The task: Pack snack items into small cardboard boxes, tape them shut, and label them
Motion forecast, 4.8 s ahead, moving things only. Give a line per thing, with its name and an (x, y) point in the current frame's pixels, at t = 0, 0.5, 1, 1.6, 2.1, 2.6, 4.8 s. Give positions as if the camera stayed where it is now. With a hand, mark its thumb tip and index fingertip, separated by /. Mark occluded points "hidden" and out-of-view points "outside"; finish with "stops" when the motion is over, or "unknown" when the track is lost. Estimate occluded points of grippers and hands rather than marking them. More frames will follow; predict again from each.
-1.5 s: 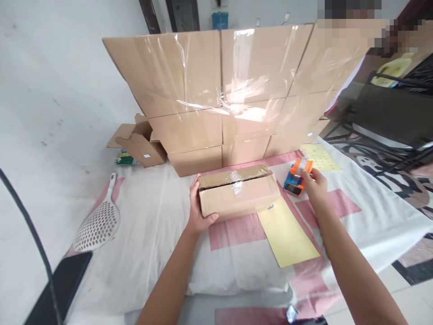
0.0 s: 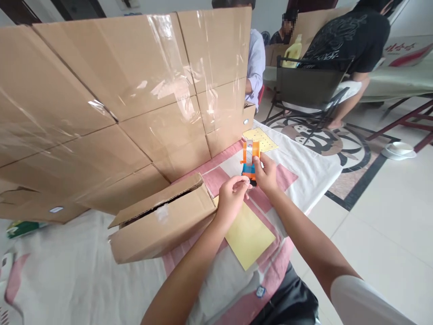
small cardboard box with purple pack: (162, 221) (162, 221) (162, 221) (162, 221) (162, 221) (159, 242) (308, 121)
strip of clear tape: hidden (250, 192) (246, 190) (247, 183) (293, 153) (169, 210) hidden
left hand: (249, 179)/(249, 179) (251, 191)/(241, 188) (247, 189)/(238, 189) (246, 189)/(238, 186) (266, 232)/(249, 212) unknown
right hand: (254, 155)/(257, 167) (262, 147)/(260, 162) (263, 150)/(265, 163) (254, 174)/(252, 175) (283, 153)/(279, 160) (174, 200)/(177, 204) (303, 149)/(348, 130)

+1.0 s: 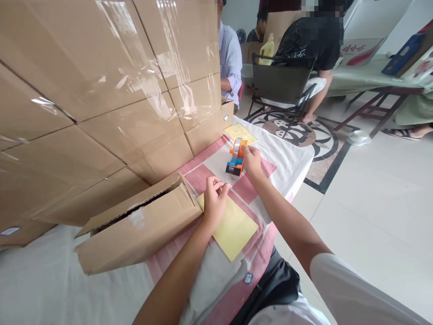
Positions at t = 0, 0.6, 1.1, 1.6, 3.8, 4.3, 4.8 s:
small cardboard box with purple pack: (139, 226) (139, 226) (139, 226) (135, 247) (277, 114) (233, 118) (227, 113)
strip of clear tape: (228, 184) (226, 177) (257, 143) (145, 213) hidden hidden hidden
left hand: (228, 184)/(221, 184) (225, 183)/(217, 181) (241, 220)/(226, 204) unknown
right hand: (241, 145)/(245, 156) (231, 167)/(231, 169) (247, 142)/(246, 150) (150, 202)/(154, 206) (275, 141)/(311, 121) (228, 131)/(246, 109) (236, 131)/(229, 112)

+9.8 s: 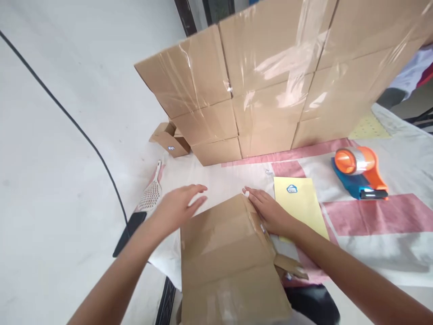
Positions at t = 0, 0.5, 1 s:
cardboard box with green snack bag: (230, 262) (221, 245) (213, 190)
left hand: (205, 201)/(207, 195) (212, 176)/(211, 180) unknown

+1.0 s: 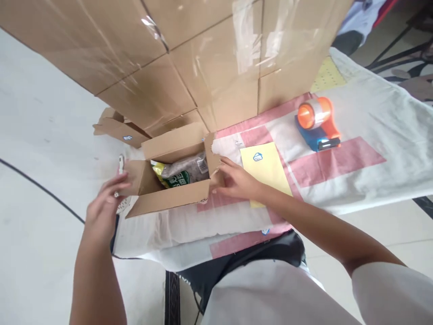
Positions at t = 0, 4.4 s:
cardboard box with green snack bag: (175, 173) (178, 190)

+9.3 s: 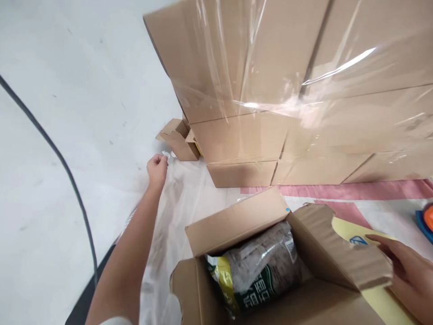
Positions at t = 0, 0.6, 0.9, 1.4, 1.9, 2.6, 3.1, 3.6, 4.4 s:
cardboard box with green snack bag: (271, 266) (271, 266) (271, 266) (271, 266) (271, 266) (250, 274) (247, 271) (247, 278) (245, 290)
orange and blue tape dispenser: (426, 221) (426, 221) (426, 221) (426, 221) (426, 221) (426, 221) (426, 221) (414, 229) outside
blue and white label sticker: hidden hidden (421, 279) (353, 236) (359, 238) (366, 241) stops

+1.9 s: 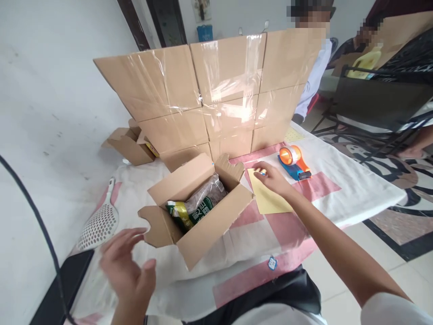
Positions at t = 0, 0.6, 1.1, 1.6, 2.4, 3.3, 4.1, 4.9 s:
orange and blue tape dispenser: (294, 162) (294, 162) (294, 162) (282, 165) (308, 173) (310, 185) (297, 198) (306, 161)
left hand: (159, 253)/(142, 222) (167, 210)/(148, 189) (178, 216)/(186, 194) unknown
right hand: (256, 171)/(253, 168) (239, 179)/(226, 167) (301, 160)/(306, 153) (285, 160)/(288, 163) (334, 185)/(335, 196) (338, 172)/(328, 184) (313, 185)/(311, 197) (312, 150)/(309, 161)

